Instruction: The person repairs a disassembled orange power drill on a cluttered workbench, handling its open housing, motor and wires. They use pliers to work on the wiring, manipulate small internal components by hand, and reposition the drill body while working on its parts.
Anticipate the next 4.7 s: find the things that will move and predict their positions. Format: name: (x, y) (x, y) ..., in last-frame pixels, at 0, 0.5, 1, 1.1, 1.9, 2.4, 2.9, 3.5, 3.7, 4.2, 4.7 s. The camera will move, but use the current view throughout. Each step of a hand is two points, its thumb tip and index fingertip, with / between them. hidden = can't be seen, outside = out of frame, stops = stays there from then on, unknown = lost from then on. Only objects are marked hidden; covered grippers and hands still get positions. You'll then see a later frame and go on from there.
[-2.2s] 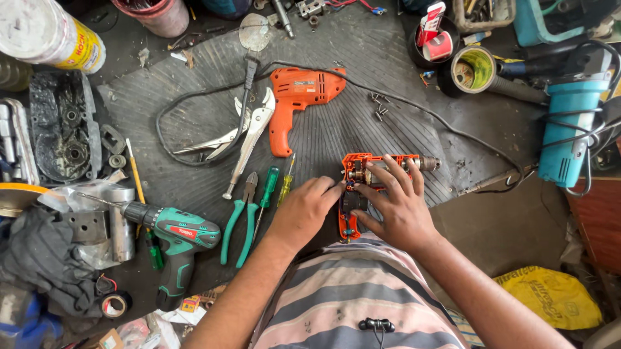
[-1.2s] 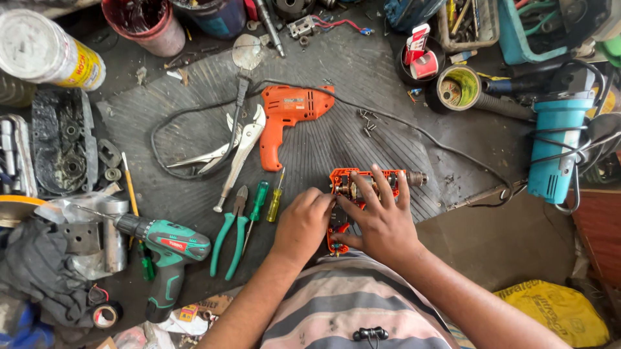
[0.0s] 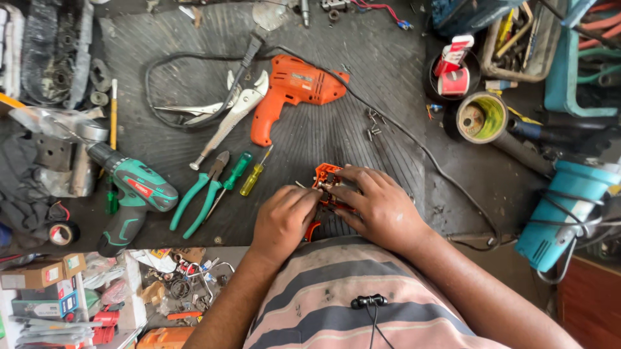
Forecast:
left hand: (312, 205)/(318, 192) (314, 207)/(316, 196) (313, 204)/(313, 192) (312, 204)/(310, 188) (307, 196)/(302, 180) (314, 194)/(311, 182) (316, 207)/(311, 199) (317, 197)/(310, 187) (318, 199)/(312, 192) (315, 195)/(313, 188) (314, 195)/(313, 184)
right hand: (339, 214)/(330, 187) (338, 216)/(328, 188) (331, 221)/(318, 194) (331, 222)/(317, 195) (329, 225)/(320, 194) (330, 226)/(321, 194) (330, 227)/(319, 193) (336, 227)/(321, 189) (333, 226)/(317, 190) (337, 225)/(319, 193) (336, 220)/(327, 166)

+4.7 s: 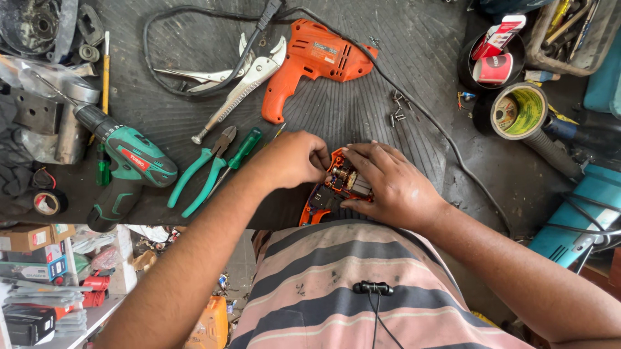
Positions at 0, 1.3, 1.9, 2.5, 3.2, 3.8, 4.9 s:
open orange drill body with exposed motor: (349, 181) (357, 178) (363, 181) (365, 188) (360, 186) stops
left hand: (324, 179)/(324, 167) (328, 178)/(326, 168) (337, 182)/(335, 166) (333, 180)/(337, 170) (323, 182)/(331, 178) (322, 177)/(334, 176) (329, 178)/(333, 175)
right hand: (348, 208)/(344, 150) (348, 199)/(339, 173) (354, 201)/(343, 175) (340, 212)/(354, 194) (316, 215)/(336, 190) (317, 221)/(334, 191) (344, 199)/(376, 155)

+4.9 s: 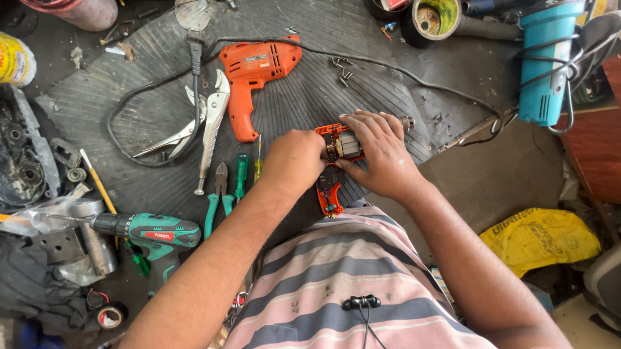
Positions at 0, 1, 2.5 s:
open orange drill body with exposed motor: (347, 150) (341, 146) (334, 152)
left hand: (319, 161)/(321, 156) (300, 174)/(316, 159) (318, 202)/(311, 187)
right hand: (340, 168)/(342, 116) (346, 172)/(339, 129) (341, 186)/(315, 175)

